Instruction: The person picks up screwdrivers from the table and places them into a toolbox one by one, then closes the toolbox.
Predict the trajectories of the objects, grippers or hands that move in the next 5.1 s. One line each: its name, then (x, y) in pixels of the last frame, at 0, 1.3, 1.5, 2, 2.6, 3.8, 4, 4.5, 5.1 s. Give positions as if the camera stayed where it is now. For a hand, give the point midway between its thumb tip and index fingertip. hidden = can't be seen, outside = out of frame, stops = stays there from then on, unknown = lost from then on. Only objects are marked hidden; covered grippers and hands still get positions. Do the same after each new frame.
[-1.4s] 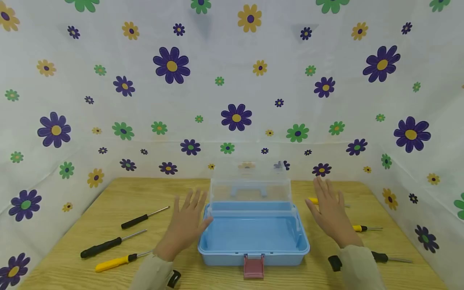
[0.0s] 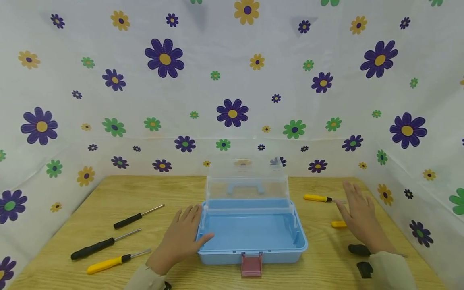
yellow-handled screwdriver: (346, 224) (346, 224) (346, 224) (346, 224) (350, 223) (344, 220) (340, 220) (340, 218) (346, 209)
right hand: (326, 186) (331, 198) (331, 205) (329, 212) (333, 217) (323, 219) (320, 218) (319, 215) (324, 204)

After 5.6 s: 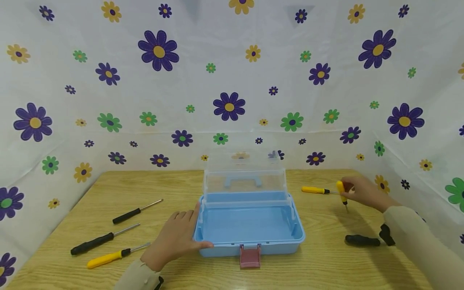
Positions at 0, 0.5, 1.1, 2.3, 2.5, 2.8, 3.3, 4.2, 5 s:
yellow-handled screwdriver: (343, 196) (346, 195) (350, 209) (338, 179) (336, 175) (332, 171) (313, 170) (277, 182) (262, 194)
right hand: (326, 189) (334, 190) (341, 207) (330, 179) (328, 175) (324, 172) (306, 170) (273, 180) (259, 191)

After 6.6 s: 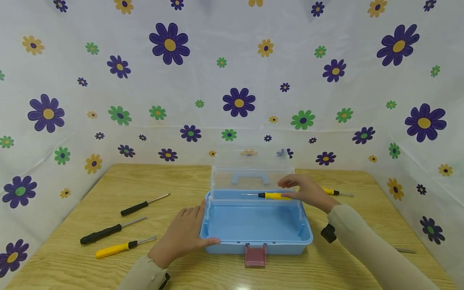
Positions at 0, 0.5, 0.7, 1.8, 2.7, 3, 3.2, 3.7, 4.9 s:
right hand: (269, 187) (289, 178) (298, 177) (311, 184) (310, 190) (310, 190) (311, 190) (316, 193) (324, 197)

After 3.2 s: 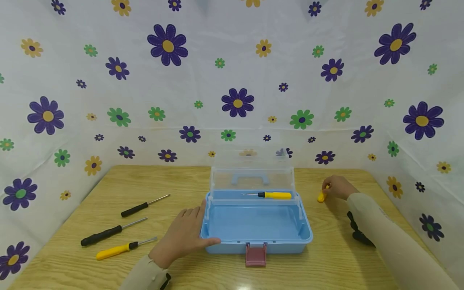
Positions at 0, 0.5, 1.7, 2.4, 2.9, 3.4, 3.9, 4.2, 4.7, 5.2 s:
yellow-handled screwdriver: (326, 190) (329, 192) (331, 190) (331, 188) (334, 183) (332, 177) (328, 171) (322, 168) (304, 169) (286, 174)
right hand: (310, 190) (315, 192) (324, 196) (326, 192) (328, 186) (327, 180) (326, 175) (319, 173) (302, 173) (286, 176)

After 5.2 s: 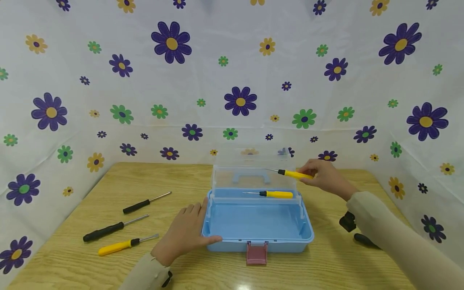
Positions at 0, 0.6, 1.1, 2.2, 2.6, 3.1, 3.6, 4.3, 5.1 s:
yellow-handled screwdriver: (289, 173) (274, 179) (268, 184) (267, 189) stops
large black-handled screwdriver: (372, 243) (372, 243) (372, 243) (372, 243) (372, 243) (372, 243) (372, 243) (372, 243) (385, 245)
right hand: (288, 175) (274, 179) (268, 183) (267, 186) (268, 186) (270, 182) (288, 177) (327, 200) (342, 232)

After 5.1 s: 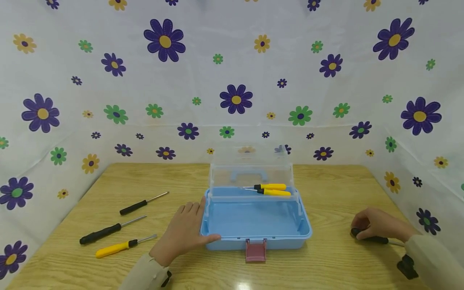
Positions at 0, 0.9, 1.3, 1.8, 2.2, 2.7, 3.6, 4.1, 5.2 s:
large black-handled screwdriver: (381, 239) (358, 223) (346, 214) (347, 213) (350, 213) (348, 213) (337, 209) stops
right hand: (339, 228) (328, 221) (319, 214) (323, 206) (337, 208) (331, 211) (321, 204) (322, 207) (327, 208)

